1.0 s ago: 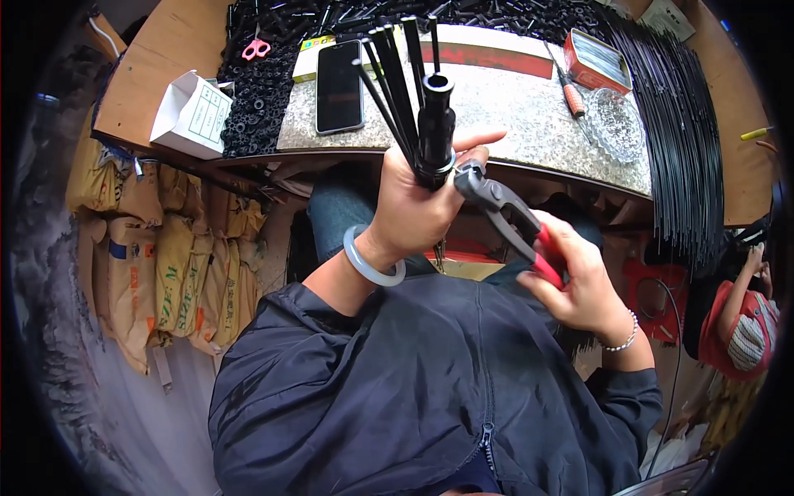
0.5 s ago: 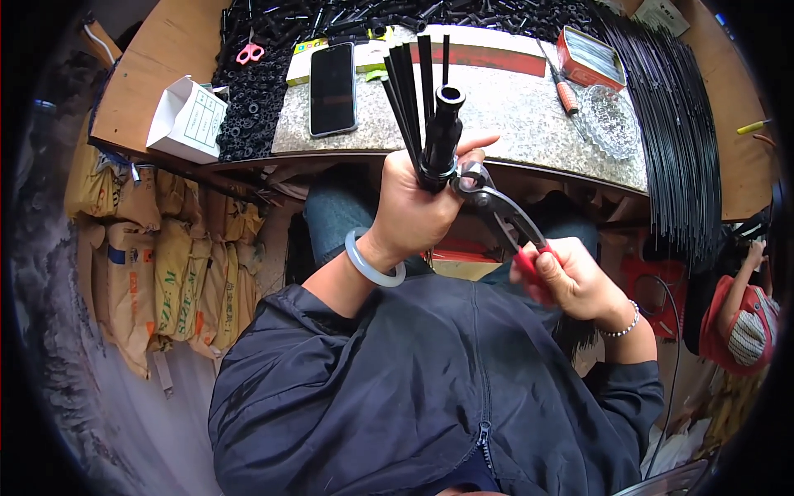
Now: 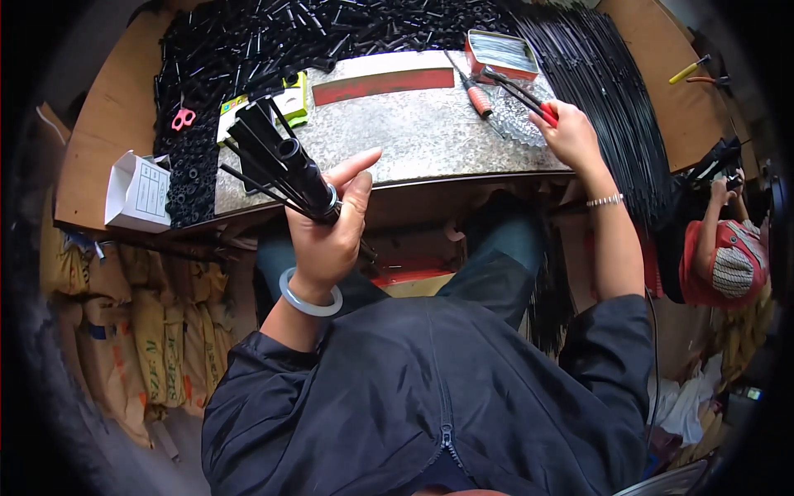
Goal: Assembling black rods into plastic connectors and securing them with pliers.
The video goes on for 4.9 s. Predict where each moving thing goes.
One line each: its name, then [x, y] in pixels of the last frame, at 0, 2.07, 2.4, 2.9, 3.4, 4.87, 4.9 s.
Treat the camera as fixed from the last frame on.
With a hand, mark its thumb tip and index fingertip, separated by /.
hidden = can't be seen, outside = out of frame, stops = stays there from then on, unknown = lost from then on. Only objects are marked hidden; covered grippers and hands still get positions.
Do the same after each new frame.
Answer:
red-handled pliers: [519, 94] [417, 334] [414, 326] [413, 320] [414, 302] [401, 206] [400, 206]
bundle of black rods with tubular connector: [295, 176] [333, 183] [330, 179] [333, 175] [335, 177] [277, 173] [275, 173]
left hand: [367, 181]/[374, 156] [402, 209]/[407, 162] [402, 204]/[409, 160] [401, 201]/[404, 158] [404, 201]/[403, 159] [333, 160]/[352, 140] [332, 159]/[352, 138]
right hand: [534, 114]/[547, 115] [371, 233]/[382, 211] [369, 232]/[378, 207] [370, 227]/[377, 201] [367, 216]/[370, 193] [416, 254]/[399, 208] [415, 255]/[398, 210]

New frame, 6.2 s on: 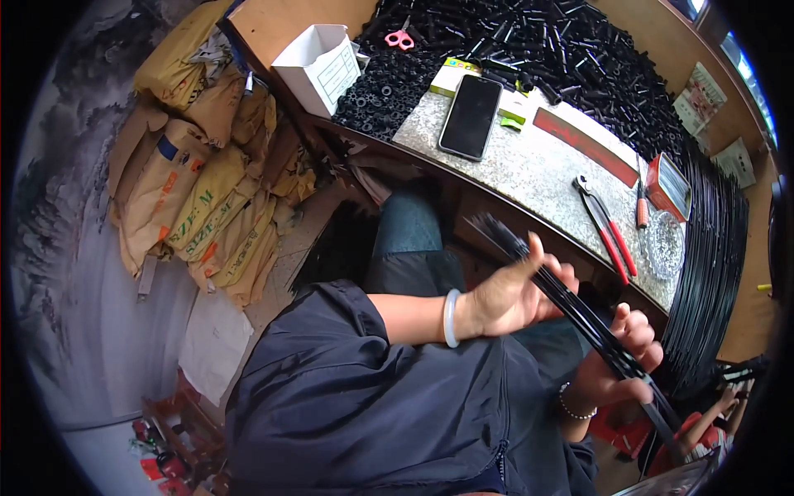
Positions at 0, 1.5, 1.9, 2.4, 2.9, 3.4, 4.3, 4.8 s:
bundle of black rods with tubular connector: [583, 320] [615, 299] [616, 293] [612, 289] [611, 287] [610, 291] [627, 312] [618, 318]
short black plastic cap connector: hidden [674, 220] [684, 252] [683, 248] [678, 252] [669, 259] [667, 279] [656, 260]
left hand: [524, 238]/[557, 268] [670, 209]/[684, 202] [680, 231]/[694, 231] [677, 238]/[691, 226] [671, 247]/[683, 235] [655, 272]/[673, 250] [647, 283]/[679, 256] [650, 276]/[675, 253]
right hand: [637, 410]/[637, 347] [624, 300]/[606, 290] [620, 294]/[607, 276] [616, 287]/[604, 265] [618, 287]/[603, 264] [617, 286]/[606, 264] [645, 298]/[618, 260] [628, 286]/[634, 281]

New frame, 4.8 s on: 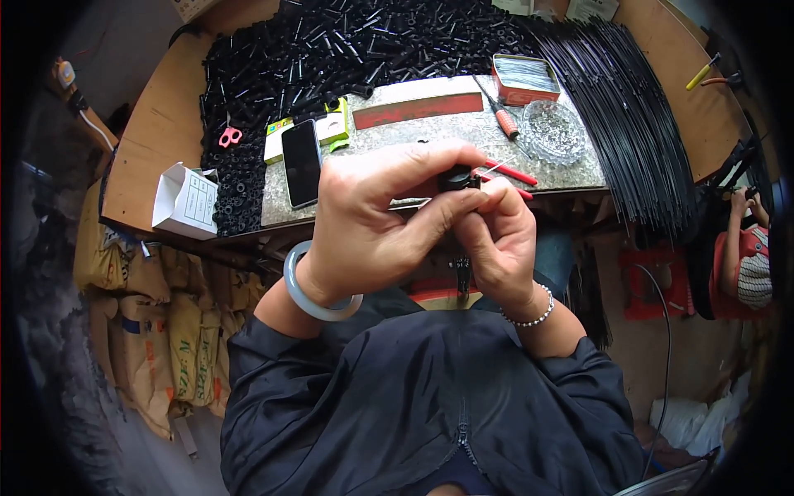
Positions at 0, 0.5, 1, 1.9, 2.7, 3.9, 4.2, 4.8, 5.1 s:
red-handled pliers: [499, 172] [499, 172] [499, 172] [499, 172] [499, 172] [435, 195] [439, 256] [449, 252] [437, 239]
bundle of black rods with tubular connector: [460, 263] [446, 265] [439, 245] [428, 220] [399, 228] [367, 192] [374, 216] [380, 223] [387, 221]
short black plastic cap connector: [455, 181] [444, 194] [434, 181] [423, 174] [394, 205] [364, 172] [373, 198] [380, 207] [386, 205]
left hand: [464, 199]/[474, 154] [456, 213]/[472, 174] [453, 198]/[466, 141] [447, 192]/[424, 89] [424, 186]/[434, 162] [387, 156]/[399, 141] [402, 174]/[418, 155] [411, 187]/[426, 166] [413, 187]/[428, 167]
right hand: [457, 223]/[465, 212] [466, 219]/[435, 213] [443, 220]/[413, 204] [420, 228]/[415, 209] [408, 231]/[426, 198] [501, 225]/[519, 207] [503, 340]/[478, 290] [499, 308]/[476, 274] [483, 279]/[463, 218]

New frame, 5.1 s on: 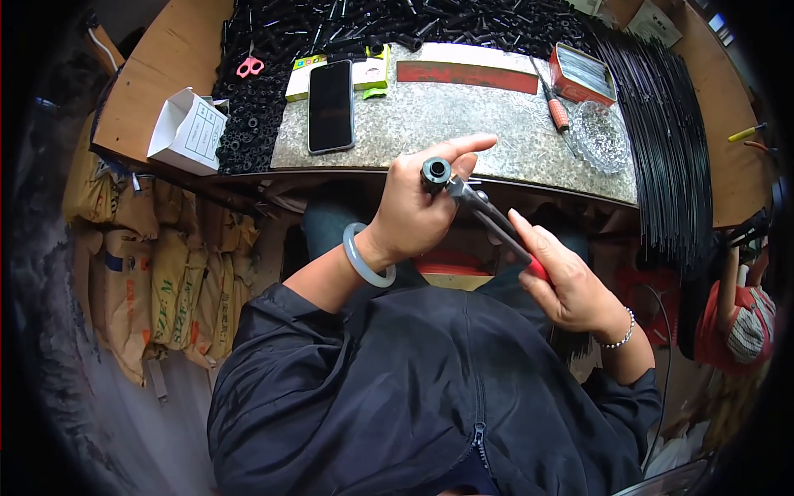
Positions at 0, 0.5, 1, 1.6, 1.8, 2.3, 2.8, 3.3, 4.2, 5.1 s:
red-handled pliers: [496, 226] [503, 232] [596, 129] [616, 119] [619, 145] [528, 197] [489, 320] [473, 326] [536, 166] [509, 209]
bundle of black rods with tubular connector: [432, 190] [441, 192] [418, 190] [448, 195] [468, 216] [444, 223] [455, 205] [450, 213] [424, 181] [429, 174]
short black plastic cap connector: [435, 171] [446, 174] [415, 173] [451, 177] [470, 200] [442, 204] [458, 187] [453, 194] [419, 160] [430, 153]
left hand: [472, 159]/[490, 141] [477, 160]/[492, 142] [461, 157]/[477, 143] [487, 161]/[502, 144] [511, 183]/[527, 158] [474, 192]/[498, 151] [502, 172]/[516, 154] [510, 202]/[508, 160] [462, 148]/[479, 133] [477, 137]/[493, 120]
right hand: [518, 274]/[517, 206] [525, 259]/[521, 289] [612, 148]/[623, 149] [599, 134]/[598, 146] [554, 165]/[544, 171] [499, 180]/[518, 157] [478, 213]/[493, 199] [459, 223]/[482, 205] [540, 220]/[515, 188] [530, 257]/[519, 237]

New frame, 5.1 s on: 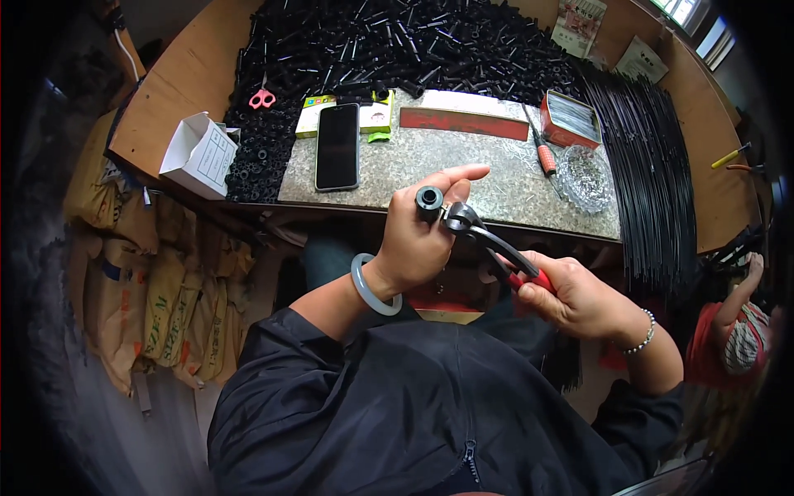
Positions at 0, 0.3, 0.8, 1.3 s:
red-handled pliers: [496, 248] [507, 235] [508, 240] [519, 192]
bundle of black rods with tubular connector: [428, 217] [428, 217] [430, 214] [429, 255]
short black plastic cap connector: [429, 198] [430, 199] [437, 196] [428, 173]
right hand: [514, 289]/[506, 273] [530, 277]/[536, 283] [537, 286]/[555, 290] [534, 216]/[544, 190]

